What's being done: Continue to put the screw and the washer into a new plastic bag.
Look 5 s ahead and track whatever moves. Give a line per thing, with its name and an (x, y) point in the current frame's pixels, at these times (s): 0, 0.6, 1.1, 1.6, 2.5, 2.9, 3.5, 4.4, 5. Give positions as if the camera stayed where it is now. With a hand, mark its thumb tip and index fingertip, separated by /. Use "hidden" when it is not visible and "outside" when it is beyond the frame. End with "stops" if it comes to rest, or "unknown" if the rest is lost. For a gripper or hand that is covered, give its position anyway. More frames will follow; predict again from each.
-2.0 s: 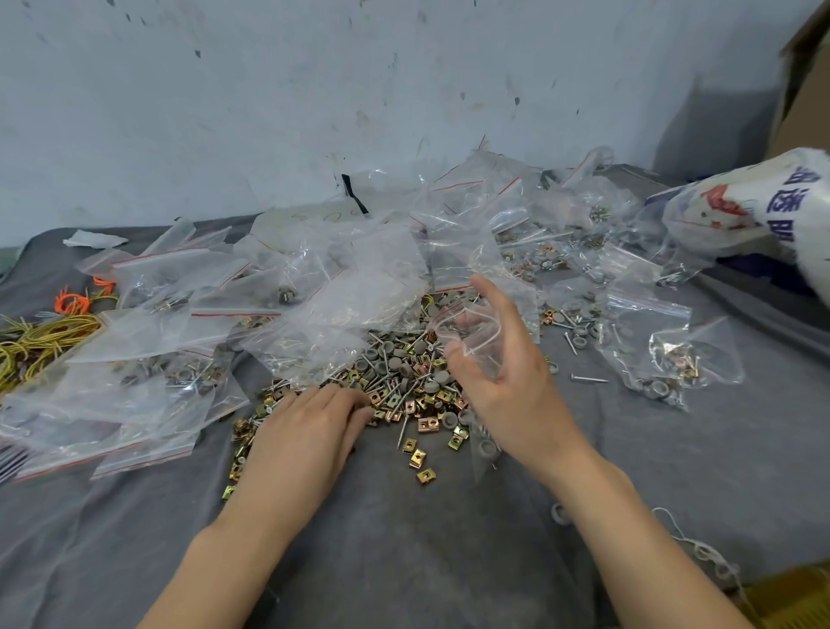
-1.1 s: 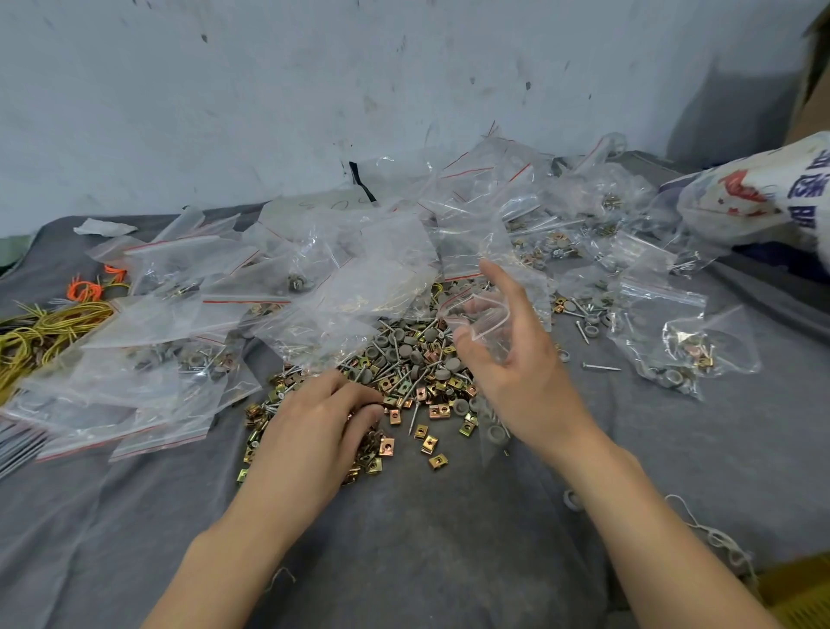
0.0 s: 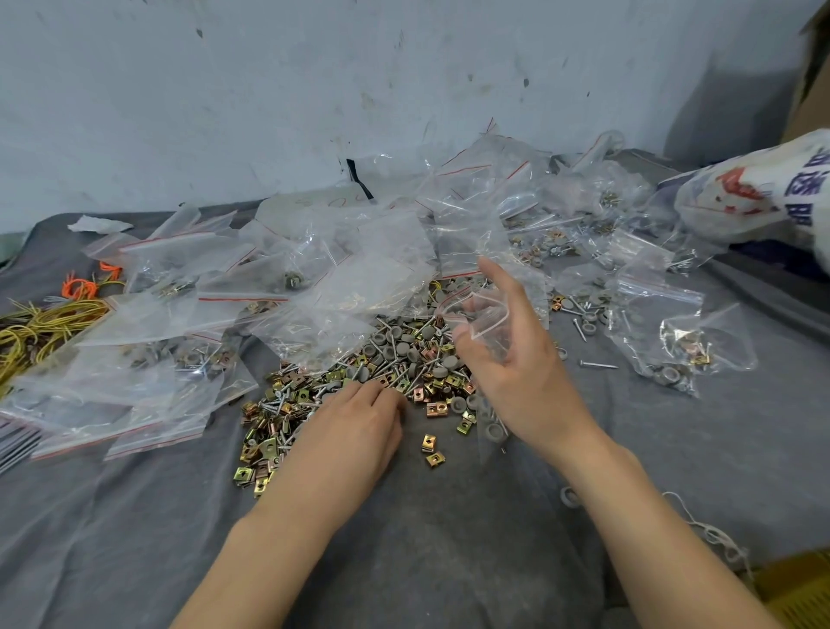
clear zip bag with red stripe and hardware: (482, 353) (484, 351) (478, 354) (471, 355) (521, 340) (522, 341) (484, 353) (482, 352) (504, 344)
small brass square washer: hidden (386, 376) (377, 355) hidden hidden hidden hidden hidden hidden
left hand: (405, 409)/(405, 399) (391, 382)/(400, 369) (379, 366)/(387, 343) (435, 302)/(448, 280) (429, 395)/(427, 378) (405, 393)/(409, 381) (390, 295)/(397, 286) (401, 337)/(407, 315) (429, 404)/(426, 392)
right hand: (456, 331)/(478, 259) (455, 335)/(479, 259) (451, 339)/(472, 262) (439, 346)/(463, 269) (491, 308)/(522, 246) (489, 308)/(520, 246) (447, 337)/(471, 266) (445, 337)/(469, 264) (469, 319)/(500, 252)

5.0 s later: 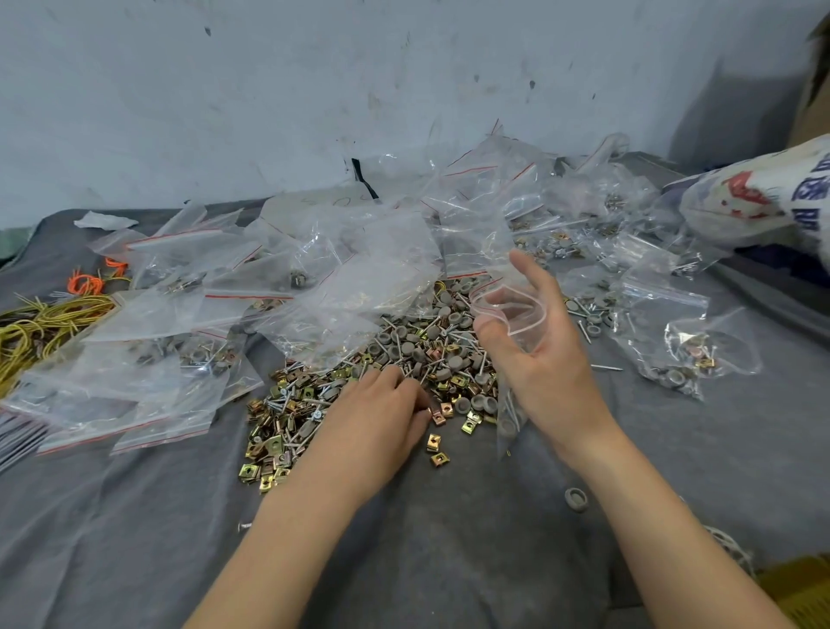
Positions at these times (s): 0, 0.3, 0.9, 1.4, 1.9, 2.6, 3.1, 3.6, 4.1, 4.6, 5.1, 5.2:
clear zip bag with red stripe and hardware: (511, 345) (512, 344) (494, 351) (477, 360) (516, 344) (524, 342) (510, 344) (493, 350) (476, 358) (508, 347) (537, 332) (538, 332)
small brass square washer: (438, 418) (414, 380) hidden hidden hidden hidden hidden hidden hidden hidden hidden hidden
small brass square washer: hidden hidden hidden hidden (447, 410) (448, 409) (434, 350) hidden hidden hidden hidden hidden
left hand: (434, 403)/(431, 392) (420, 383)/(418, 378) (414, 342)/(411, 336) (448, 316)/(457, 297) (429, 396)/(438, 382) (449, 405)/(444, 400) (438, 349)/(434, 336) (425, 324)/(450, 302) (454, 308)/(474, 260) (417, 358)/(434, 336) (458, 410)/(455, 387) (456, 408)/(451, 391)
right hand: (476, 319)/(507, 253) (480, 318)/(509, 253) (464, 334)/(487, 262) (438, 354)/(461, 273) (482, 313)/(513, 251) (492, 310)/(524, 246) (479, 320)/(507, 253) (461, 333)/(488, 259) (437, 352)/(464, 272) (474, 320)/(504, 254) (506, 299)/(542, 239) (508, 298)/(543, 238)

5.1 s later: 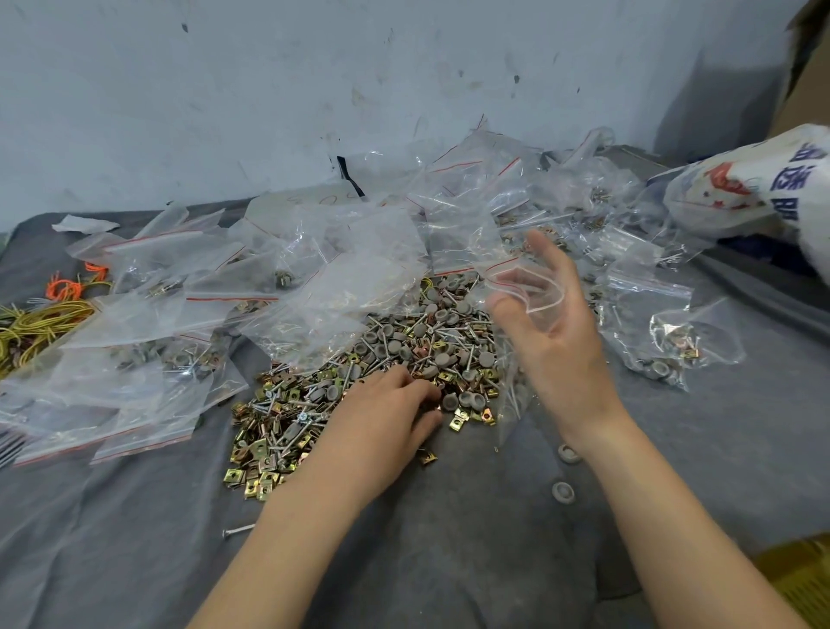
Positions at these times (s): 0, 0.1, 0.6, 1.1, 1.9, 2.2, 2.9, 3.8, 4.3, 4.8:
clear zip bag with red stripe and hardware: (521, 327) (522, 327) (521, 328) (520, 327) (470, 348) (463, 350) (466, 351) (470, 344) (450, 338) (453, 338)
left hand: (445, 408)/(442, 385) (443, 406)/(439, 388) (466, 415)/(451, 396) (454, 397)/(456, 394) (386, 328)/(400, 308) (375, 310)/(389, 290) (430, 287)/(437, 275) (186, 410)/(201, 409) (228, 463)/(238, 434) (237, 481)/(229, 479)
right hand: (490, 294)/(524, 234) (491, 294)/(525, 233) (489, 296)/(523, 235) (491, 299)/(521, 235) (438, 338)/(460, 261) (431, 345)/(452, 266) (428, 341)/(453, 263) (437, 321)/(467, 245) (416, 319)/(448, 244) (420, 317)/(450, 242)

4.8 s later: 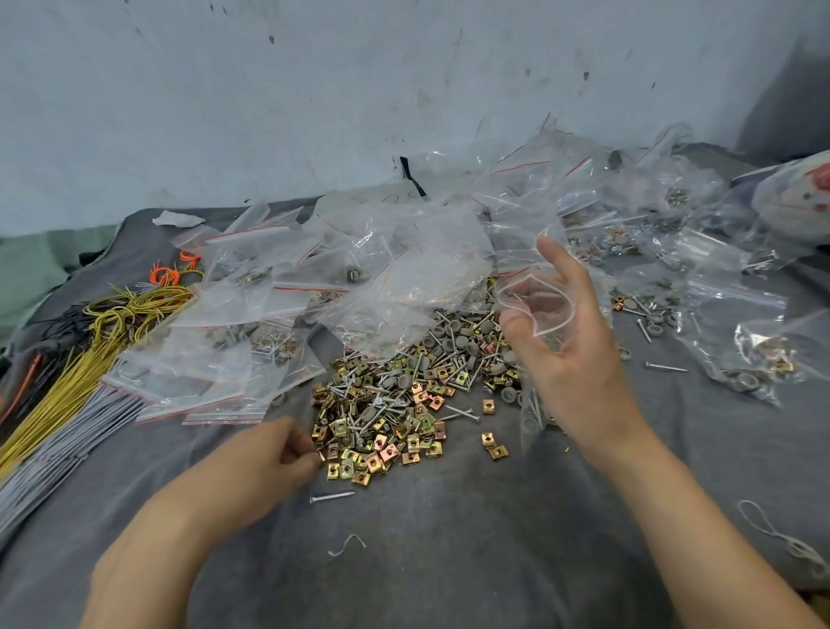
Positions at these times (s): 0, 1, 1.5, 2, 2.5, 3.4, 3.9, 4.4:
clear zip bag with red stripe and hardware: (536, 335) (539, 338) (519, 348) (519, 349) (516, 346) (475, 358) (485, 355) (483, 360)
left hand: (320, 455)/(313, 453) (338, 454)/(333, 452) (401, 332)/(414, 321) (499, 296)/(535, 290) (453, 286)/(473, 261) (452, 325)/(460, 329) (444, 316)/(457, 325) (450, 318)/(459, 333)
right hand: (505, 313)/(536, 241) (510, 313)/(537, 242) (487, 330)/(518, 250) (479, 340)/(520, 248) (480, 334)/(515, 250) (488, 313)/(466, 318) (507, 295)/(484, 309) (494, 305)/(481, 300)

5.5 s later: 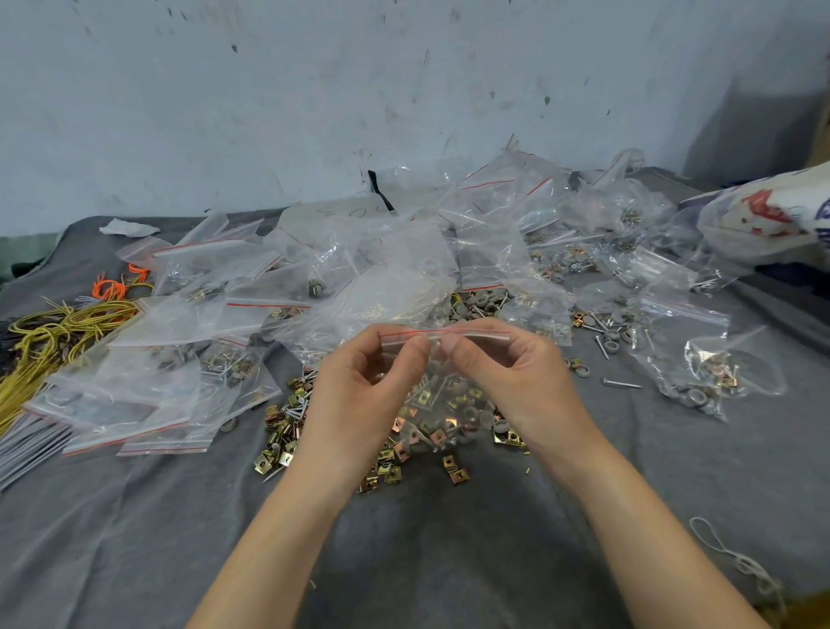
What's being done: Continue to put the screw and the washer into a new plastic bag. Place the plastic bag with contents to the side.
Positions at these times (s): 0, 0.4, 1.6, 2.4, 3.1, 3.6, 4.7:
clear zip bag with red stripe and hardware: (441, 386) (443, 387) (438, 382) (439, 380) (456, 381) (446, 331) hidden
left hand: (426, 342)/(436, 343) (436, 342)/(441, 338) (416, 335)/(423, 338) (415, 328)/(408, 315) (459, 333)/(458, 334) (345, 316)/(330, 312) (319, 315)/(311, 313)
right hand: (448, 340)/(436, 336) (451, 333)/(440, 336) (471, 324)/(457, 326) (479, 318)/(466, 321) (481, 303)/(473, 327) (487, 252)/(477, 267) (551, 269)/(551, 244)

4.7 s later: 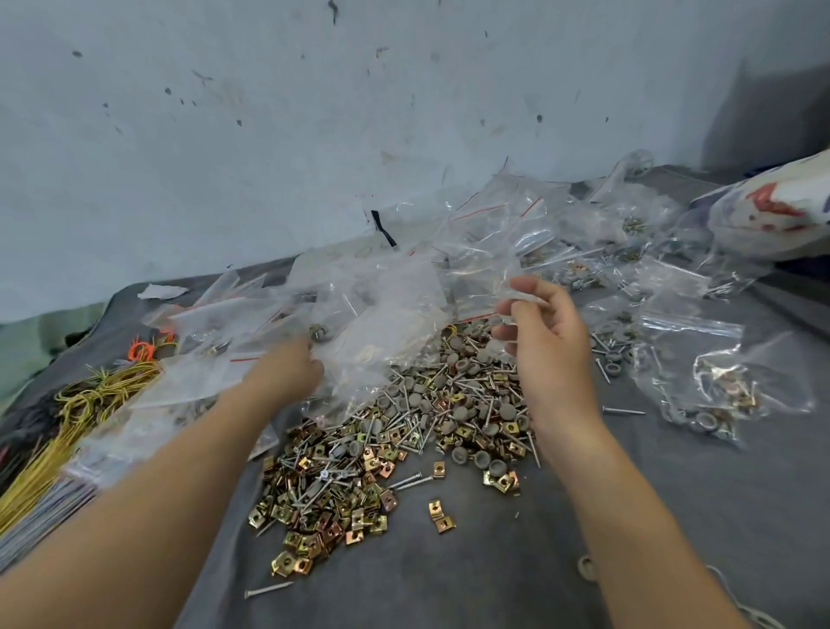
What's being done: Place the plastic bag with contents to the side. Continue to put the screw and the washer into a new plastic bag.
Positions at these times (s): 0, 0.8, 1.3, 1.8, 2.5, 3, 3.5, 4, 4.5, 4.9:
empty clear plastic bag: hidden (398, 316) (412, 363) (485, 378) (534, 390) (540, 394) (538, 384) (519, 377) (486, 368) (501, 371)
left hand: (314, 362)/(309, 360) (390, 302)/(375, 280) (349, 360)/(361, 358) (438, 407)/(464, 398) (461, 421)/(478, 399) (502, 435)/(511, 418) (496, 412)/(512, 381) (480, 388)/(525, 432) (461, 383)/(479, 400) (447, 387)/(449, 395)
right hand: (519, 303)/(511, 279) (500, 319)/(481, 330) (460, 353)/(449, 348) (528, 334)/(523, 332) (599, 325)/(572, 328) (589, 331)/(563, 336) (574, 338)/(514, 336) (520, 350)/(446, 370) (490, 386)/(423, 385) (586, 347)/(572, 335)

